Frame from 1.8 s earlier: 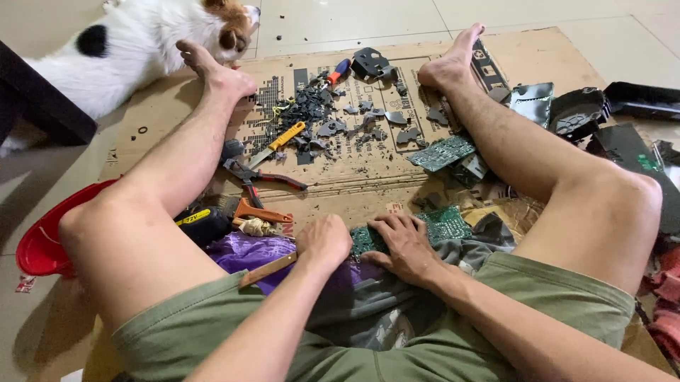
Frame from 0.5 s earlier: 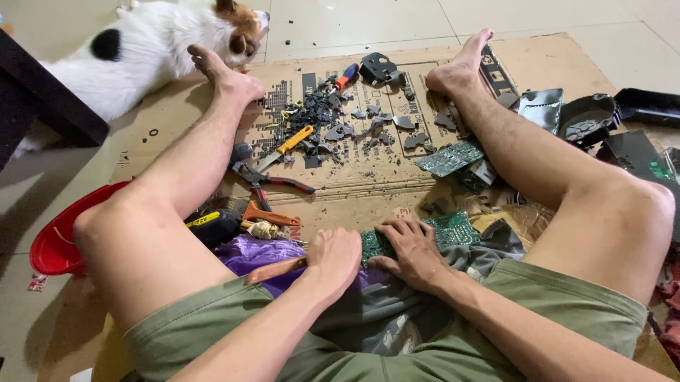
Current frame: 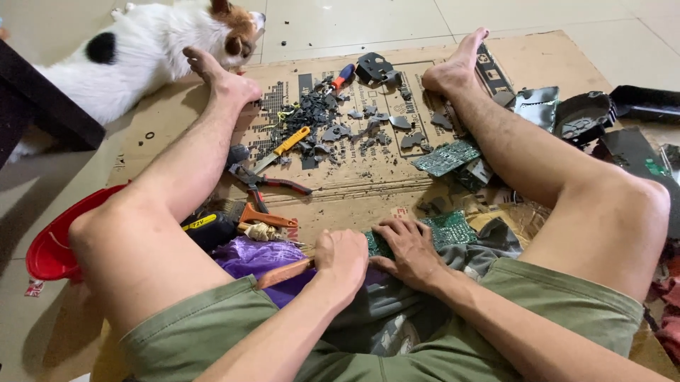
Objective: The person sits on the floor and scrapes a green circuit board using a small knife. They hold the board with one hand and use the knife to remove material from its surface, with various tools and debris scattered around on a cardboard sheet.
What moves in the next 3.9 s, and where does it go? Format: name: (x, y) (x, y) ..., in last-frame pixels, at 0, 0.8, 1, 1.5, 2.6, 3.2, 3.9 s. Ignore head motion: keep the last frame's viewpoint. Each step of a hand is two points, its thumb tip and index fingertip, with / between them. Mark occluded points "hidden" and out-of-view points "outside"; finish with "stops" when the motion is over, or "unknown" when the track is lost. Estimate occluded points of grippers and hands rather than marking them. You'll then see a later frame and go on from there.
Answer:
wooden-handled knife: (302, 266) (296, 255) (293, 259) (290, 222) (285, 236) (298, 223) (308, 244)
left hand: (347, 249)/(350, 251) (346, 245)/(348, 251) (348, 245)/(348, 253) (343, 233)/(343, 238) (338, 231)/(340, 241) (345, 230)/(346, 247) (364, 238)/(361, 254)

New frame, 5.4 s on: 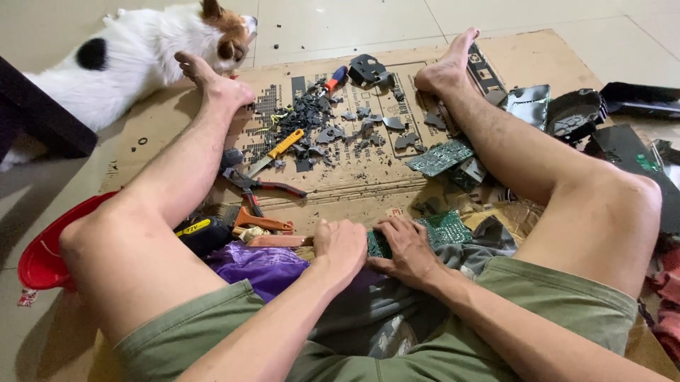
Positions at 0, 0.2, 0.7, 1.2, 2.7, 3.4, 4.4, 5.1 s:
wooden-handled knife: (299, 241) (306, 231) (296, 242) (299, 249) (345, 303) (357, 303) (298, 280) (272, 240)
long green circuit board: (416, 235) (416, 236) (413, 237) (414, 236) (404, 238) (404, 239) (392, 228) (367, 224)
left hand: (354, 239)/(351, 243) (354, 237)/(353, 242) (357, 244)/(350, 245) (358, 247)/(353, 253) (366, 252)/(370, 264) (366, 253)/(376, 261) (331, 231)/(334, 236) (339, 245)/(335, 249)
right hand: (368, 262)/(374, 229) (367, 261)/(374, 229) (364, 263)/(373, 231) (366, 262)/(375, 230) (368, 266)/(374, 224) (372, 264)/(373, 225) (384, 268)/(360, 229) (355, 274)/(383, 222)

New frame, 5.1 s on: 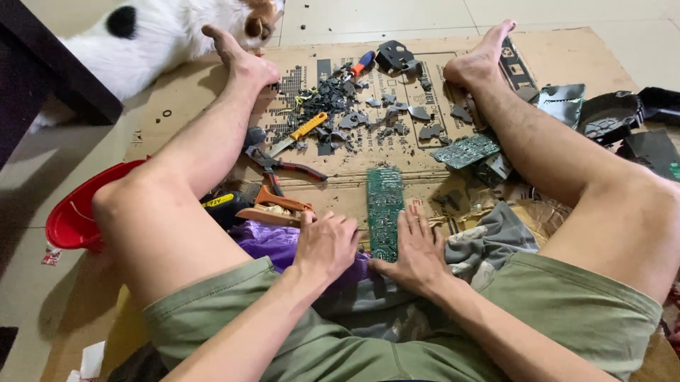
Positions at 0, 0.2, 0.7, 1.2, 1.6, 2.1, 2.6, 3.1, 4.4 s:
wooden-handled knife: (291, 222) (297, 223) (308, 220) (319, 218) (317, 227) (298, 235) (303, 229) (307, 224) (301, 249)
left hand: (358, 231)/(352, 236) (362, 239)/(357, 240) (360, 243)/(365, 245) (363, 251)/(370, 244) (361, 254)/(371, 248) (364, 242)/(361, 244) (368, 248)/(360, 250) (364, 243)/(366, 248) (356, 245)/(363, 249)

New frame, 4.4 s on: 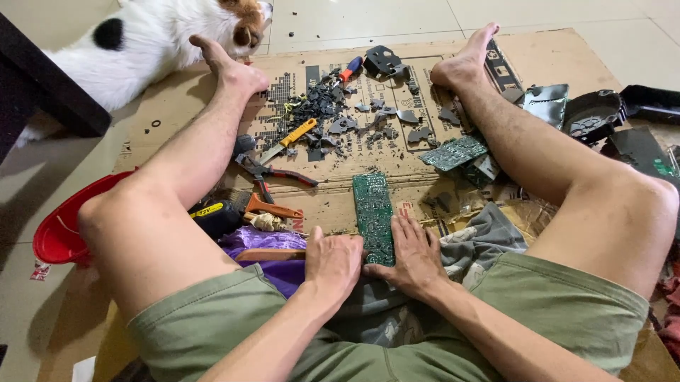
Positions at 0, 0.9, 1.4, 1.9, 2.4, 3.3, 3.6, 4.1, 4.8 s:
wooden-handled knife: (292, 255) (310, 233) (292, 259) (307, 237) (291, 244) (283, 243) (279, 240) (281, 236) (296, 227)
long green circuit board: (374, 220) (373, 222) (373, 220) (374, 220) (370, 220) (373, 224) (375, 218) (380, 207) (378, 206)
left hand: (347, 249)/(354, 253) (357, 247)/(361, 248) (363, 255)/(347, 252) (362, 248)/(366, 242) (348, 241)/(347, 248) (351, 244)/(349, 246) (352, 236)/(346, 239) (357, 233)/(349, 240) (353, 240)/(356, 246)
right hand: (363, 268)/(394, 218) (371, 272)/(394, 221) (365, 270)/(394, 219) (375, 269)/(395, 220) (364, 268)/(391, 218) (373, 283)/(373, 226) (374, 276)/(367, 230) (379, 244)/(382, 229) (382, 245)/(379, 215)

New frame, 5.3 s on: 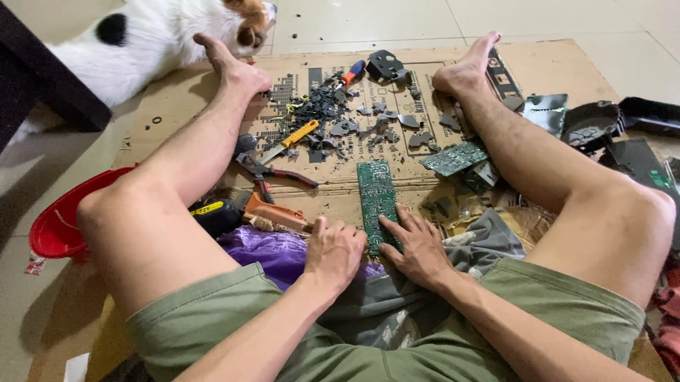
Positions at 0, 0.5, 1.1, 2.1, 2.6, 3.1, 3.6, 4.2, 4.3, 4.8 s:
wooden-handled knife: (302, 225) (307, 222) (293, 241) (306, 229) (300, 229) (302, 218) (306, 215) (315, 203) (315, 203) (295, 230)
left hand: (356, 241)/(355, 247) (354, 245)/(357, 244) (345, 250)/(352, 253) (360, 249)/(362, 247) (355, 247)/(357, 249) (348, 237)/(355, 243) (356, 237)/(358, 242) (361, 237)/(360, 242) (359, 236)/(356, 244) (350, 243)/(355, 249)

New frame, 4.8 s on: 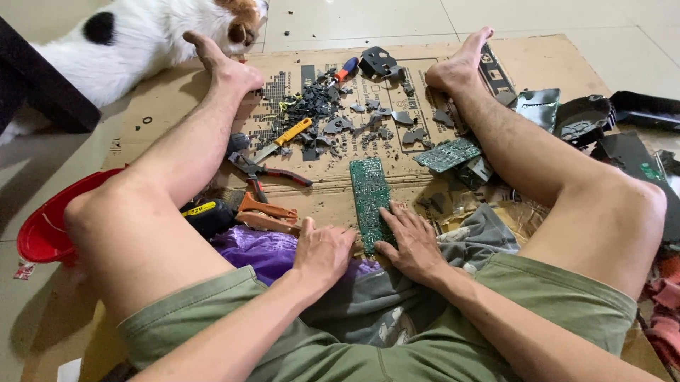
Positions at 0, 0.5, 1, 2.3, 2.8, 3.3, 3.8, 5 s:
wooden-handled knife: (289, 229) (283, 246) (262, 230) (271, 226) (289, 272) (286, 260) (286, 268) (284, 250)
long green circuit board: (372, 206) (372, 205) (371, 205) (409, 230) stops
left hand: (344, 242)/(350, 247) (339, 253)/(343, 255) (315, 229)/(325, 229) (338, 228)/(333, 234) (345, 243)/(340, 250) (340, 248)/(342, 255) (345, 248)/(341, 256) (349, 243)/(344, 249)
right hand: (378, 245)/(381, 210) (376, 241)/(379, 210) (394, 246)/(355, 225) (363, 258)/(365, 220) stops

